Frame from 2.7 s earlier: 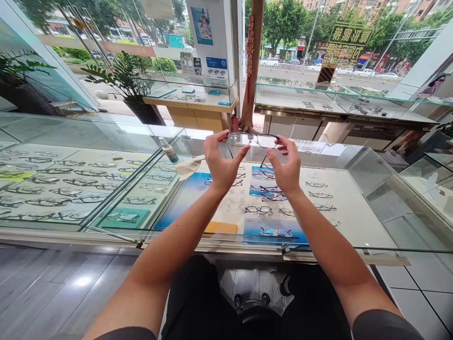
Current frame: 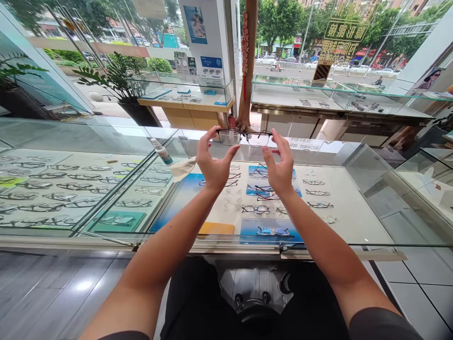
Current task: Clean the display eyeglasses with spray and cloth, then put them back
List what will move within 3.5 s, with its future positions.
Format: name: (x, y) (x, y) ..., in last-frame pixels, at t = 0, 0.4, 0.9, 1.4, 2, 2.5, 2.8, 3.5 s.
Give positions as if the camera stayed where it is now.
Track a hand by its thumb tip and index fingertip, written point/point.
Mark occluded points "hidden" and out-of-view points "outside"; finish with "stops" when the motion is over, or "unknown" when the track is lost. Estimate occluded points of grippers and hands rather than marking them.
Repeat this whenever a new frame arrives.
black thin-framed eyeglasses: (244, 138) (246, 141) (250, 143) (251, 149) (253, 159) (250, 156) (245, 150) (234, 157)
left hand: (239, 145)/(217, 127) (244, 147)/(222, 128) (246, 149)/(227, 131) (245, 155)/(234, 133) (246, 158)/(241, 136) (253, 159)/(249, 162) (242, 153)/(241, 155) (227, 156)/(228, 157)
right hand: (263, 148)/(268, 127) (273, 142)/(269, 134) (276, 140)/(270, 142) (269, 144)/(262, 145) (256, 157)/(259, 160) (248, 157)/(252, 163) (271, 141)/(288, 159) (286, 134)/(297, 154)

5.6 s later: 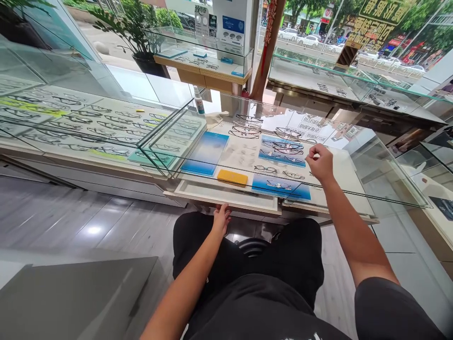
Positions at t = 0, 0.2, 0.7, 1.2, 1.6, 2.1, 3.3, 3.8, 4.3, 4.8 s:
white drawer with glass panel: (225, 198) (222, 204) (221, 215) stops
bunch of dark-framed eyeglasses: (287, 148) (287, 148) (284, 149) (283, 148) (263, 175) (233, 181) (234, 166) (236, 164) stops
left hand: (229, 204)/(221, 208) (226, 213)/(219, 217) (228, 268)/(223, 273) (189, 166)/(186, 152) (192, 176)/(185, 153) (195, 182)/(186, 151) stops
right hand: (308, 159)/(311, 158) (302, 151)/(303, 152) (289, 151)/(290, 151) (288, 149)/(290, 149) (273, 178)/(274, 177) (242, 184)/(243, 184) (238, 164)/(238, 167) (240, 159)/(237, 162) (238, 159)/(238, 161) (236, 166)/(237, 169)

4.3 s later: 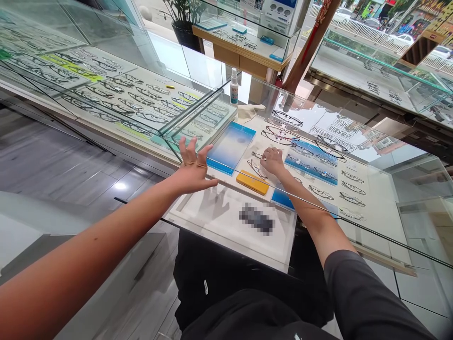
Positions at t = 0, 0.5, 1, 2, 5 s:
right hand: (262, 160)/(261, 162) (258, 168)/(258, 171) (254, 179)/(250, 178) (328, 149)/(330, 148) unknown

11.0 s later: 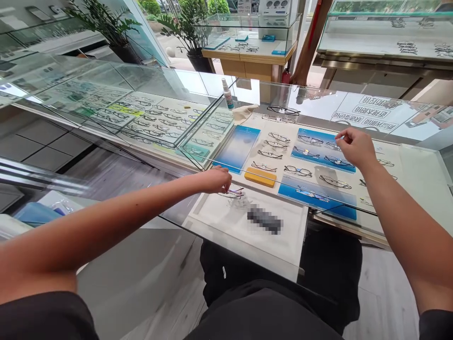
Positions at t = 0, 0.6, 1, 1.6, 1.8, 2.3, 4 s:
bunch of reddish-framed eyeglasses: (231, 193) (232, 163) (232, 162) (232, 162) (233, 161) (234, 159) (238, 155)
left hand: (225, 191)/(224, 193) (227, 161)/(226, 164) (225, 161)/(224, 165) (225, 164)/(225, 164) (227, 163)/(227, 162) (229, 162)/(230, 160) unknown

